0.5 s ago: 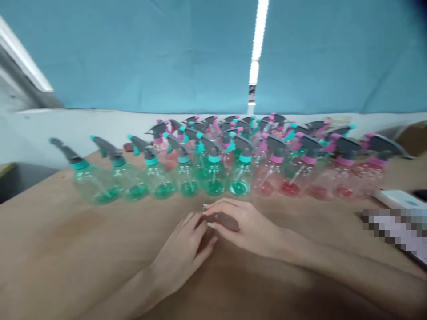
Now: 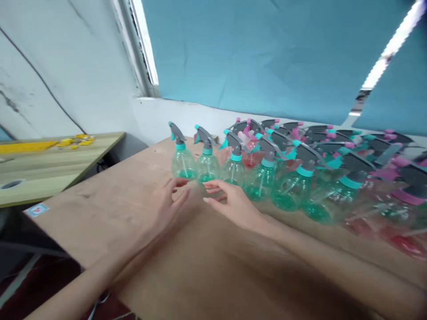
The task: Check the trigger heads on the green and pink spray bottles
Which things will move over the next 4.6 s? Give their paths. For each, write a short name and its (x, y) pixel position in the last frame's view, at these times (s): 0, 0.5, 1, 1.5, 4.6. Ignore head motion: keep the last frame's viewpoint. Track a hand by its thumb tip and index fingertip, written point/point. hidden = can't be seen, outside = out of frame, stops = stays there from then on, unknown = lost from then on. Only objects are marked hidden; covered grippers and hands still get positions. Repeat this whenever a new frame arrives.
green spray bottle with grey trigger head: (183, 160) (183, 159) (172, 173) (244, 230) hidden
left hand: (188, 188)/(189, 183) (191, 163)/(178, 150) (182, 175)/(170, 165) (263, 266)/(243, 217) (334, 260)/(332, 238)
right hand: (207, 199)/(203, 186) (187, 190)/(186, 178) (192, 194)/(191, 181) (228, 225)/(233, 180) unknown

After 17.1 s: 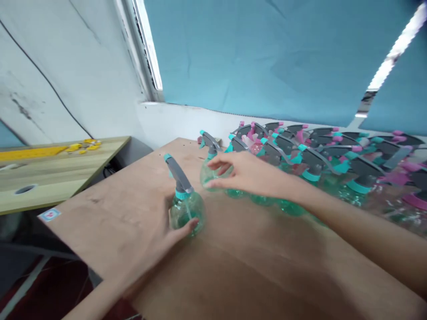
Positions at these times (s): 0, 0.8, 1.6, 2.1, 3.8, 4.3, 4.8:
green spray bottle with grey trigger head: (185, 207) (186, 165) (190, 158) stops
green spray bottle with grey trigger head: (211, 167) (211, 170) (210, 173) (216, 213) (414, 279) outside hidden
left hand: (194, 215)/(187, 194) (193, 171)/(182, 159) (184, 181)/(173, 169) (226, 235)/(211, 197) outside/(397, 249) (348, 277)/(342, 242) (349, 277)/(345, 244)
right hand: (208, 186)/(206, 166) (206, 145)/(212, 136) (204, 148)/(209, 144) (211, 190)/(214, 181) outside outside/(413, 219) unknown

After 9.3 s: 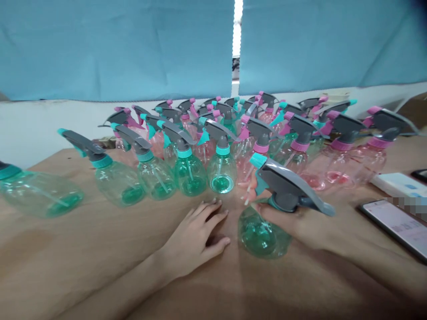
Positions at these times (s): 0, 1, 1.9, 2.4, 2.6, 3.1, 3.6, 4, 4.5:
right hand: (260, 203)/(262, 211) (251, 204)/(241, 198) (250, 202)/(242, 198) (251, 202)/(240, 193) (253, 201)/(240, 190) (255, 202)/(246, 194) (255, 201)/(237, 178) (249, 203)/(233, 172) (247, 200)/(235, 188)

